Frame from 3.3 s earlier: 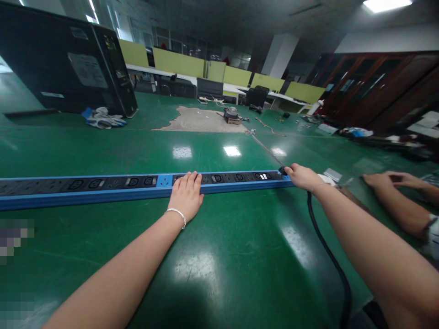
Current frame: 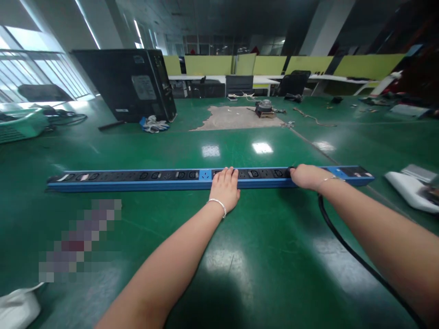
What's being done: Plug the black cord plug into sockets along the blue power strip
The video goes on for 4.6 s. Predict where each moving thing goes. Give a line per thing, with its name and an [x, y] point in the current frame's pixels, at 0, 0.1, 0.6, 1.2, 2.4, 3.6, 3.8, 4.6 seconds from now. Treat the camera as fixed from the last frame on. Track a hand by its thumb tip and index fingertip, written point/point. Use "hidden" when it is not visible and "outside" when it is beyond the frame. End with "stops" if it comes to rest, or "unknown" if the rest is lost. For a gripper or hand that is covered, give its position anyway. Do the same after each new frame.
black power cord plug: [292, 172] [293, 171] [292, 171] [291, 157] hidden [237, 173] [241, 174] [252, 171]
left hand: [238, 189]/[236, 171] [238, 189]/[236, 171] [242, 186]/[238, 171] [239, 181]/[236, 171] [238, 182]/[233, 173] [234, 178]/[232, 172] [239, 173]/[233, 174] [249, 169]/[246, 169]
right hand: [288, 170]/[296, 176] [290, 170]/[298, 176] [290, 171]/[297, 177] [296, 154]/[294, 168] unknown

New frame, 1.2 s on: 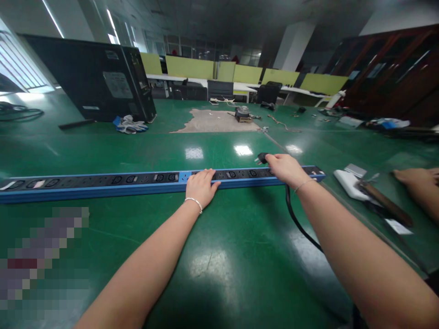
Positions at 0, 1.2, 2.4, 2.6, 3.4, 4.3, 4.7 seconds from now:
black power cord plug: [263, 158] hidden [217, 174] [220, 174] [231, 172] [210, 144] [180, 173]
left hand: [219, 182]/[216, 172] [217, 183]/[213, 174] [213, 178]/[212, 173] [218, 174]/[213, 175] [227, 170]/[225, 170] [211, 140]/[204, 139] [181, 169]/[176, 170]

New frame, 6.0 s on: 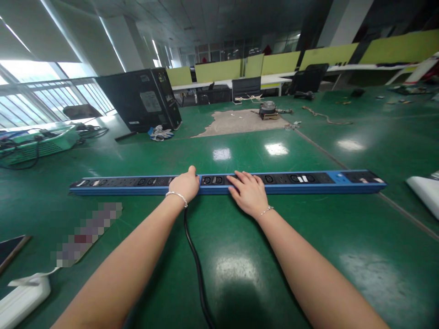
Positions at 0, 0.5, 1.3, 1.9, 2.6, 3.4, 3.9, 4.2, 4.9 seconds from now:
black power cord plug: [193, 179] [185, 158] [157, 177] [159, 178] [156, 177] [194, 177] stops
left hand: [198, 176]/[194, 175] [185, 159]/[180, 159] [162, 175]/[157, 177] [164, 177]/[160, 178] [159, 173]/[155, 175] [194, 173]/[189, 172] [198, 175]/[193, 173] stops
right hand: [233, 185]/[230, 177] [230, 188]/[226, 179] [230, 188]/[227, 179] [230, 188]/[227, 179] [230, 188]/[227, 179] [230, 188]/[226, 179] [230, 188]/[227, 179] [232, 189]/[231, 175] [235, 188]/[242, 173]

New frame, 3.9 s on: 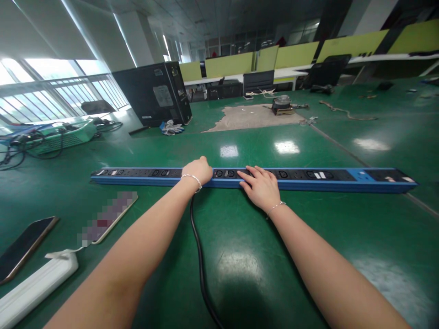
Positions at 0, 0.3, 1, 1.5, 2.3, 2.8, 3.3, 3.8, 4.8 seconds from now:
black power cord plug: [206, 171] [207, 170] [204, 171] [224, 158] [243, 171] [248, 172] [245, 174] [244, 173] [255, 142]
left hand: [210, 168]/[205, 166] [210, 170]/[205, 168] [209, 169]/[203, 168] [224, 153]/[218, 157] [245, 168]/[240, 166] [250, 170]/[245, 167] [241, 162]/[235, 167] [231, 182]/[226, 168] [232, 182]/[226, 168]
right hand: [242, 182]/[238, 173] [244, 184]/[243, 170] [247, 183]/[255, 168] [247, 184]/[254, 168] [247, 184]/[254, 168] [249, 184]/[253, 169] [257, 177]/[253, 169] [241, 174]/[240, 176] [257, 145]/[255, 139]

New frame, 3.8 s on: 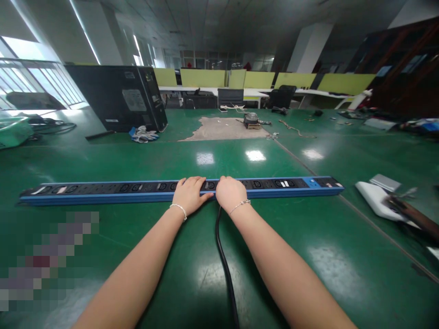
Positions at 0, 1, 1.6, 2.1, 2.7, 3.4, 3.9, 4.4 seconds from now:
black power cord plug: [224, 184] [234, 156] [273, 179] [271, 181] [270, 182] [294, 164] [309, 179] [304, 179]
right hand: [221, 186]/[220, 187] [236, 159]/[233, 153] [271, 178]/[270, 177] [271, 179]/[271, 179] [269, 182]/[269, 181] [296, 165]/[294, 162] [308, 178]/[308, 177] [301, 178]/[302, 178]

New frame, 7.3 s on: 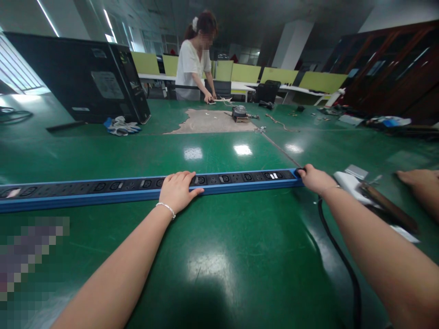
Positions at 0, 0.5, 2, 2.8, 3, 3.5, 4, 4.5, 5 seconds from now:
black power cord plug: [299, 172] [300, 171] [291, 172] [290, 174] [290, 174] [290, 173] [293, 172] [268, 170] [261, 175]
right hand: [298, 170]/[302, 172] [298, 170]/[301, 172] [289, 170]/[293, 174] [287, 170]/[292, 176] [287, 170]/[293, 175] [288, 170]/[293, 176] [290, 169]/[297, 176] [269, 166]/[272, 179] [259, 173]/[265, 180]

